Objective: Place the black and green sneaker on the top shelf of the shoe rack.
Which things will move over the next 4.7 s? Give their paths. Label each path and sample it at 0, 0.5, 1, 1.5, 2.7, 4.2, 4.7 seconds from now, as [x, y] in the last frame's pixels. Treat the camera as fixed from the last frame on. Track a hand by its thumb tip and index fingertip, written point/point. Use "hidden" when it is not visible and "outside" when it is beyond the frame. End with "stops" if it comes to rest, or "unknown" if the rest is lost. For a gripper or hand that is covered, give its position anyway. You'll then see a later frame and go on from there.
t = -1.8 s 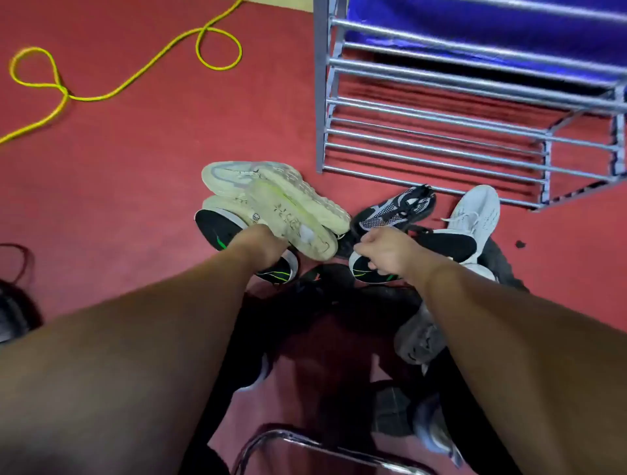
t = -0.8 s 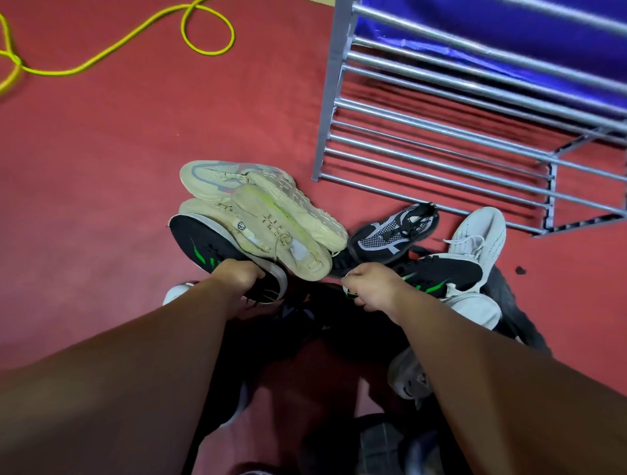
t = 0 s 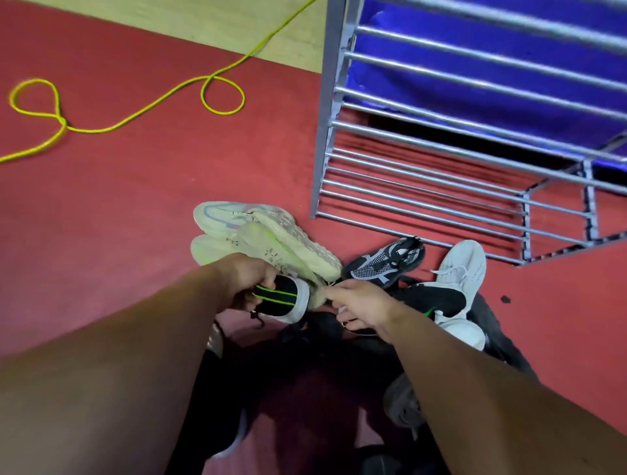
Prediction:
black and green sneaker: [274, 297] [377, 269] [453, 287] [367, 299] [350, 282] [351, 311] [332, 297]
black and green sneaker: [416, 302] [416, 302] [416, 302] [416, 302] [404, 307] [418, 358] [406, 343]
left hand: [269, 288]/[268, 288] [363, 253]/[367, 249] [402, 340]/[389, 309] [329, 300]/[333, 296] [317, 275]/[310, 278] [313, 318]/[325, 307] [282, 301]/[293, 296]
right hand: [321, 292]/[326, 299] [396, 274]/[391, 252] [538, 222]/[508, 224] [470, 292]/[460, 296] [484, 277]/[471, 289] [446, 374]/[435, 356] [454, 362]/[448, 354]

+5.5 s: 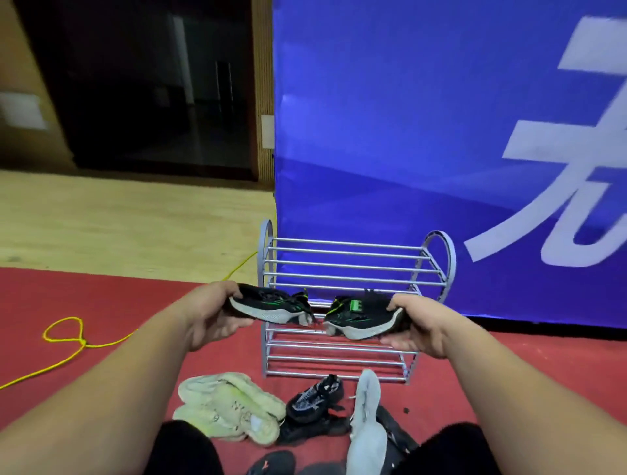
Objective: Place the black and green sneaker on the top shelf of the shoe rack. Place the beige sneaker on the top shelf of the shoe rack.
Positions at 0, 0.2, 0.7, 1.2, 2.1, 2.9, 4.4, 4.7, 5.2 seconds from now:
black and green sneaker: [269, 305] [272, 249] [293, 229] [284, 250] stops
black and green sneaker: [364, 315] [371, 266] [356, 225] [333, 246] [332, 251] [325, 254] stops
left hand: [241, 300]/[250, 301] [240, 248]/[250, 247] [298, 243]/[293, 243] [292, 270]/[284, 267] [282, 268]/[271, 258] [266, 302]/[269, 302] [212, 421]/[215, 420] [221, 423]/[222, 429] [230, 418]/[230, 416]
right hand: [387, 311]/[380, 317] [395, 262]/[386, 266] [363, 240]/[359, 240] [327, 264]/[337, 260] [334, 275]/[334, 267] [353, 297]/[355, 297] [265, 422]/[267, 431] [261, 423]/[263, 431] [252, 414]/[252, 423]

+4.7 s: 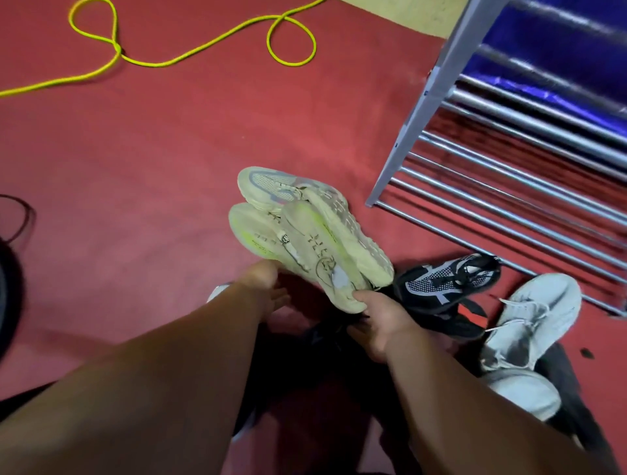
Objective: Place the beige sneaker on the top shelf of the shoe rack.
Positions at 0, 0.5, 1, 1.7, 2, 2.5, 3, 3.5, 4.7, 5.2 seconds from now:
beige sneaker with round logo: [266, 235] [266, 226] [275, 229] [285, 234] [314, 280] [356, 278] [345, 296] outside hidden hidden
beige sneaker: [323, 257] [323, 252] [378, 248] [401, 258] [401, 271] [399, 292] [409, 298] outside hidden hidden
left hand: [288, 269]/[289, 273] [303, 265]/[303, 264] [300, 249]/[298, 251] [289, 247]/[294, 245] [297, 274]/[311, 276] [349, 294]/[358, 294] [348, 299]/[351, 310] outside/[434, 429] unknown
right hand: [348, 294]/[347, 298] [337, 282]/[335, 287] [412, 254]/[406, 249] [490, 238]/[438, 239] [463, 234]/[433, 240] [382, 285]/[377, 281] [411, 328]/[403, 315] outside unknown

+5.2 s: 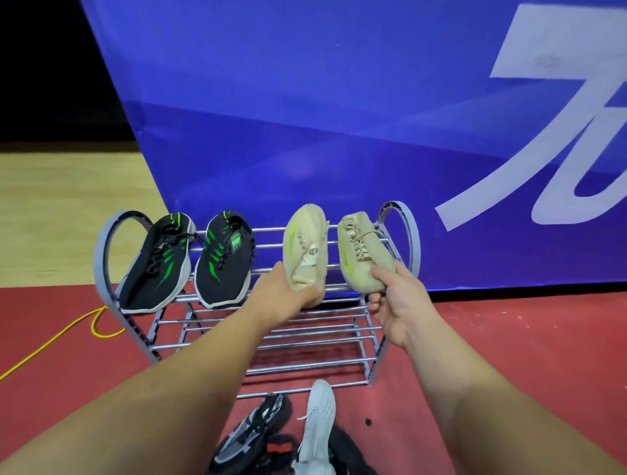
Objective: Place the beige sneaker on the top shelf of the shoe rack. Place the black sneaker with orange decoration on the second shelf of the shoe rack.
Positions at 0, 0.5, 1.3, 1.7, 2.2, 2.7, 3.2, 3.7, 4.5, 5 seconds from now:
beige sneaker: [364, 253] [349, 245] [348, 248] [347, 243] [346, 245] [346, 245] [346, 245] [346, 245] [346, 245] hidden
left hand: [327, 286]/[303, 279] [327, 285]/[296, 274] [330, 285]/[295, 271] [262, 313]/[246, 280] [121, 392]/[116, 354] [81, 375]/[80, 364] [137, 311]/[130, 294] [120, 320]/[117, 330] [282, 452]/[272, 465] outside
right hand: [369, 271]/[369, 264] [342, 278]/[361, 269] [340, 286]/[353, 278] [329, 288]/[339, 281] [247, 401]/[255, 401] [229, 357]/[242, 365] [216, 298]/[222, 286] [225, 308]/[232, 314] outside outside

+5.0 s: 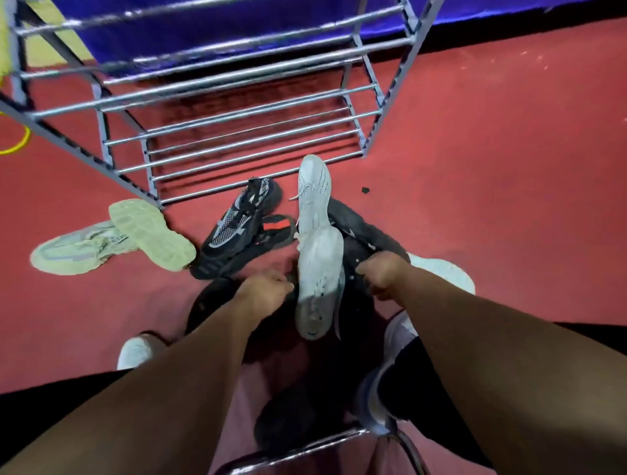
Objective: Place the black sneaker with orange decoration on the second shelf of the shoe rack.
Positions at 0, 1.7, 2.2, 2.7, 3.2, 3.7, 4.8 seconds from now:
black sneaker with orange decoration: [274, 328] [274, 328] [264, 304] [290, 294] [286, 280] [265, 271] [294, 242]
left hand: [293, 287]/[294, 289] [186, 316]/[188, 317] unknown
right hand: [364, 275]/[366, 276] [254, 292]/[243, 285] [293, 268]/[299, 258] [329, 280]/[338, 273] [303, 241]/[306, 253] [284, 252]/[282, 256] [291, 268]/[289, 265]

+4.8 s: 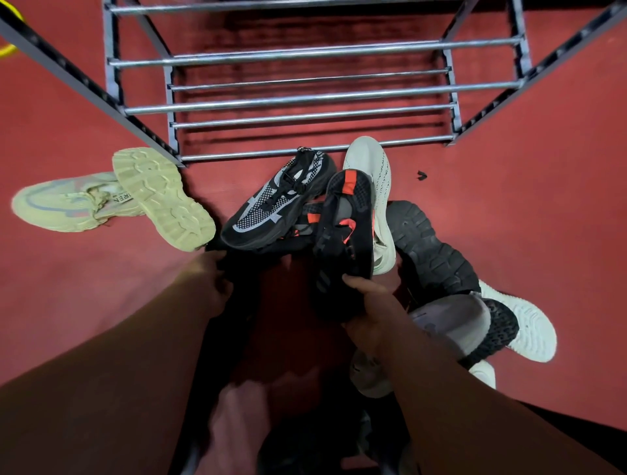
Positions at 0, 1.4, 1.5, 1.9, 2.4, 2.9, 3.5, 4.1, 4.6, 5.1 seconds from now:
black sneaker with orange decoration: [345, 243] hidden hidden hidden hidden hidden hidden hidden outside outside
black sneaker with orange decoration: [284, 240] hidden hidden hidden hidden hidden hidden hidden outside outside

